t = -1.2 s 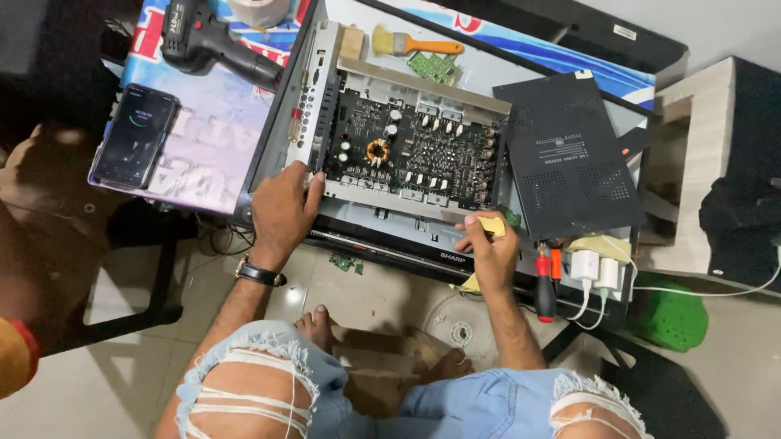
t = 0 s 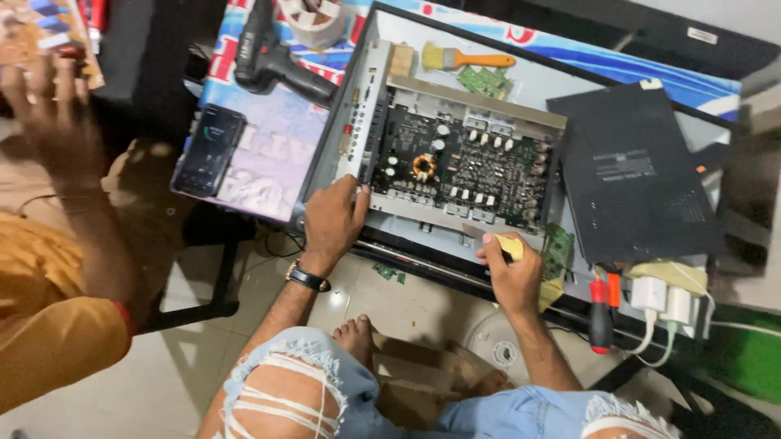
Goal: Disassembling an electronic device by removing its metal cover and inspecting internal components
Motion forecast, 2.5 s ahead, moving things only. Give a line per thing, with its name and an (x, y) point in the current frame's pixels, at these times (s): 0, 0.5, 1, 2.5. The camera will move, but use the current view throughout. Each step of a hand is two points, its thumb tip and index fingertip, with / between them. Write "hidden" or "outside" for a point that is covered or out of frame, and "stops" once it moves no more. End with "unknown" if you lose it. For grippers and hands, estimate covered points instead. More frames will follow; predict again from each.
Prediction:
yellow-handled knife: (500, 243) (516, 246) (555, 246) (548, 245)
left hand: (367, 190)/(359, 191) (365, 191)/(355, 192) (351, 188)/(343, 182) (503, 243)/(504, 238)
right hand: (486, 238)/(483, 250) (508, 240)/(506, 236) (553, 240)/(538, 237) (547, 239)/(533, 232)

